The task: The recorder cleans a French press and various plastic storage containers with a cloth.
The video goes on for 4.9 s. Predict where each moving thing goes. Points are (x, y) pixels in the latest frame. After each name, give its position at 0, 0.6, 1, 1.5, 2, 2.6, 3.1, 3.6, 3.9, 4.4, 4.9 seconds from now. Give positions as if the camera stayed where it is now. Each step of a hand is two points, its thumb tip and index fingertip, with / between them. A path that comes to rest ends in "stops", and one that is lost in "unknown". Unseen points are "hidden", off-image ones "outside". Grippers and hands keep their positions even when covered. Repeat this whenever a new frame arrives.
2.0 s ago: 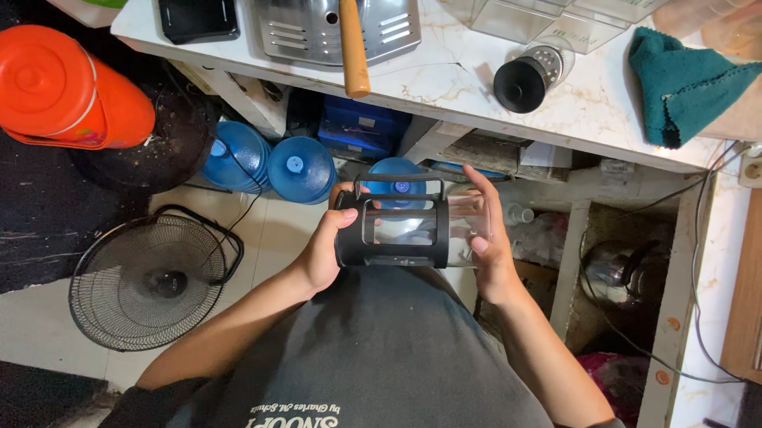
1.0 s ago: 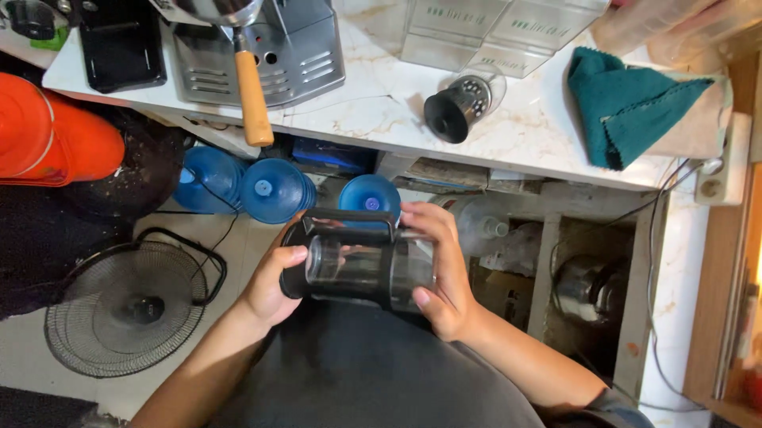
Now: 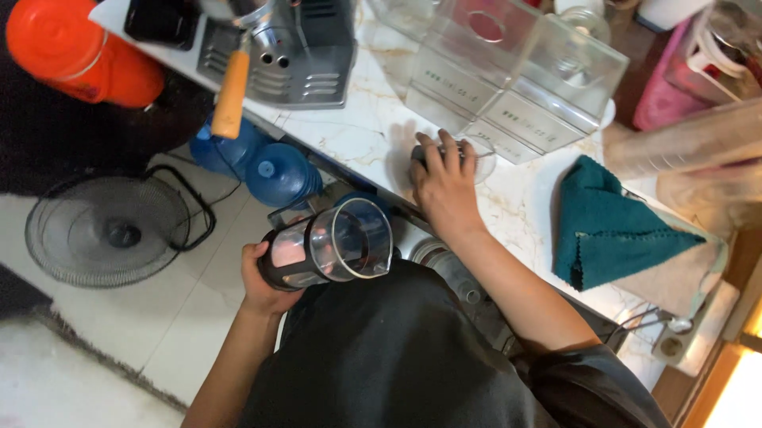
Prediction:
glass French press with black frame: (321, 247) (259, 265) (163, 293) (110, 333) (94, 334) (105, 312) (72, 306) (244, 305) (328, 334) outside outside
French press plunger with black lid: (431, 157) (323, 221) (173, 226) (48, 322) outside (23, 308) (120, 289) (262, 285) (357, 321) outside outside
left hand: (262, 241)/(305, 219) (202, 262)/(241, 247) (107, 302)/(149, 280) (54, 349)/(94, 316) (34, 352)/(82, 316) (50, 319)/(101, 286) (97, 283)/(145, 265) (241, 256)/(284, 258) (328, 268)/(353, 289) (547, 400)/(551, 409) (584, 422)/(578, 419)
right hand: (415, 181)/(415, 157) (371, 204)/(382, 189) (208, 203)/(224, 189) (58, 240)/(65, 233) outside (24, 318)/(1, 292) (43, 375)/outside (204, 354)/(265, 278) (285, 405)/(347, 353) outside outside

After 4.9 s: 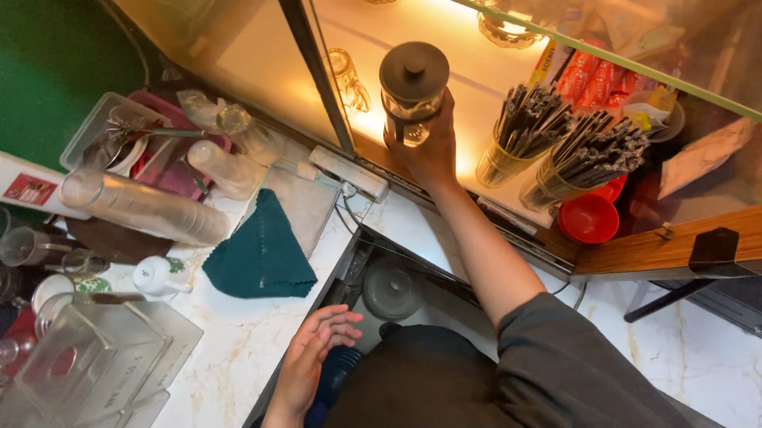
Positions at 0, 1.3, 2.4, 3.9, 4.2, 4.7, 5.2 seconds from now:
glass French press with black frame: (413, 109) (312, 8) (292, 35) (292, 35) hidden hidden hidden
clear square plastic container: (119, 345) (119, 345) (119, 345) (172, 424) (167, 426) (179, 415) (175, 413)
clear square plastic lid: (81, 353) (81, 353) (81, 353) outside outside outside (210, 353)
left hand: (327, 321)/(348, 306) (277, 385)/(293, 368) (205, 398)/(223, 379) outside outside outside outside
right hand: (385, 134)/(435, 82) (318, 31)/outside (328, 187)/(331, 195) outside outside outside (234, 385)/(195, 372)

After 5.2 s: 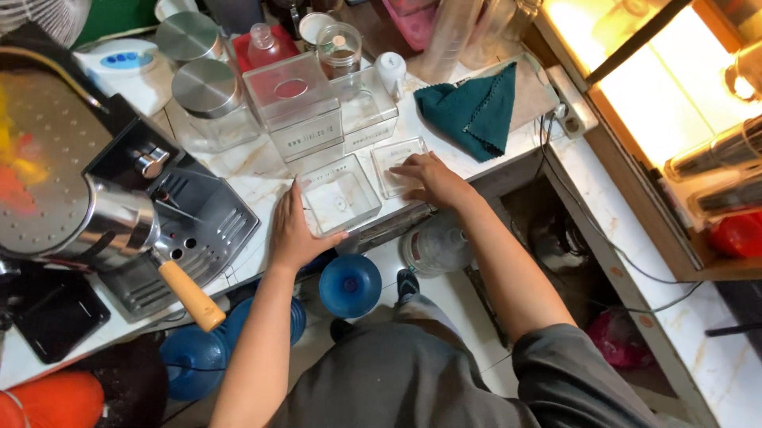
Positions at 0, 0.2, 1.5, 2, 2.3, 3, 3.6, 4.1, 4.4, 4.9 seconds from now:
clear square plastic container: (338, 197) (337, 198) (327, 205) (327, 205) (341, 204) (380, 202) (432, 305) (451, 315) (407, 293) (449, 353)
clear square plastic lid: (401, 166) (402, 167) (433, 166) stops
teal cloth: (470, 109) (470, 109) (569, 119) (571, 265) (546, 305) (546, 348) (706, 390) (413, 364) (501, 366) (501, 303)
right hand: (409, 200)/(391, 170) (408, 202)/(390, 171) (625, 117)/(596, 105) (619, 199)/(574, 184) (553, 284)/(518, 268) (582, 358)/(535, 325) (549, 387)/(563, 318) (421, 405)/(424, 366) (552, 388)/(541, 382) (514, 345)/(490, 305)

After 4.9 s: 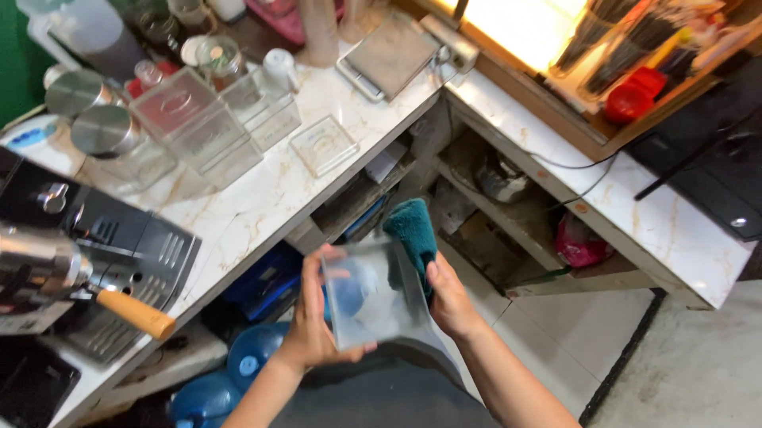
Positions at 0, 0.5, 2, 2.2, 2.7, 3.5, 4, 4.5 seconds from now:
clear square plastic container: (374, 295) (326, 251) (341, 267) (338, 268) (334, 264) (458, 245) (565, 258) (597, 260)
teal cloth: (412, 235) (383, 275) (422, 240) (429, 238) (424, 229) (545, 250) (622, 249) (645, 249)
left hand: (374, 345)/(322, 248) (349, 294)/(278, 225) (313, 250)/(318, 232) (328, 228)/(331, 218) (325, 232)/(326, 218) (435, 235)/(439, 201) (558, 257)/(554, 211) (586, 262)/(576, 213)
right hand: (430, 268)/(409, 243) (401, 306)/(388, 261) (427, 294)/(410, 245) (426, 280)/(420, 227) (419, 279)/(417, 219) (497, 283)/(539, 238) (632, 289)/(615, 247) (654, 286)/(629, 247)

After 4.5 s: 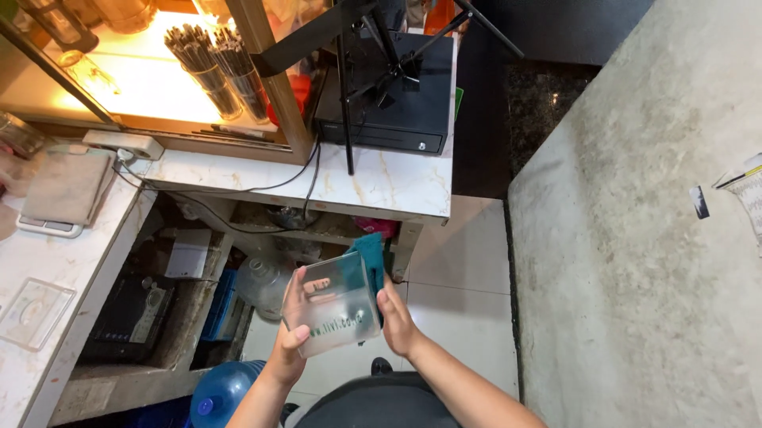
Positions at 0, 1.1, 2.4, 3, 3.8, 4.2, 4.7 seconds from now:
clear square plastic container: (332, 304) (357, 292) (338, 302) (337, 348) outside outside outside
teal cloth: (369, 264) (373, 236) (373, 354) (378, 303) outside outside outside
left hand: (301, 327)/(306, 269) (380, 337)/(307, 277) (346, 368)/(291, 278) outside/(252, 323) outside/(193, 372) outside/(200, 367) outside/(199, 364)
right hand: (382, 297)/(368, 263) (424, 247)/(369, 236) (412, 306)/(367, 304) (388, 341)/(375, 312) outside outside outside

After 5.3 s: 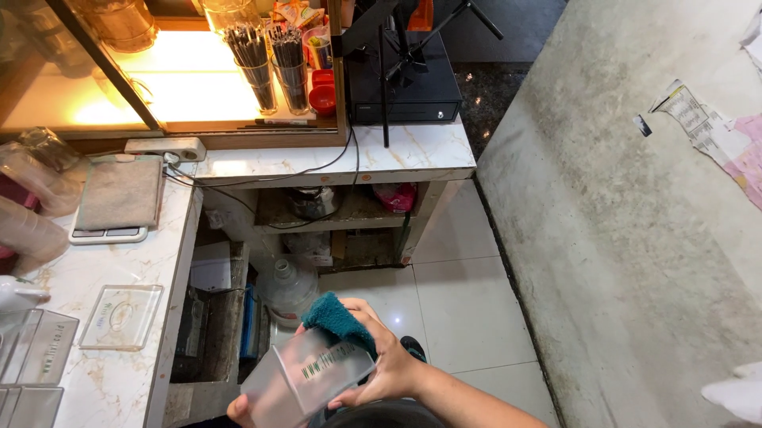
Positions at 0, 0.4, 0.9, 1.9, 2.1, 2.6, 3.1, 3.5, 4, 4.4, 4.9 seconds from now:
clear square plastic container: (305, 376) (304, 381) (291, 376) (316, 363) (308, 366) (305, 352) (304, 372) (302, 370) (313, 351) (295, 377) (304, 361)
teal cloth: (338, 321) (335, 341) (320, 327) (357, 301) (347, 316) (355, 305) (349, 308) (347, 330) (360, 308) (345, 319) (342, 338)
left hand: outside/(294, 364) (270, 395)/(282, 319) (263, 389)/(265, 316) (254, 379)/(280, 309) (262, 384)/(287, 310) (292, 371)/(274, 307) (263, 388)/(301, 317) (263, 383)/(288, 312) (283, 380)/(282, 304) (256, 384)/(288, 310) (277, 372)/(288, 311)
right hand: (337, 407)/(326, 317) (334, 421)/(333, 353) (353, 404)/(322, 331) (328, 398)/(335, 321) (323, 399)/(346, 330) (367, 399)/(339, 313) (351, 410)/(347, 308) (324, 407)/(354, 337) (355, 419)/(361, 303) (342, 409)/(352, 321) (329, 398)/(336, 349)

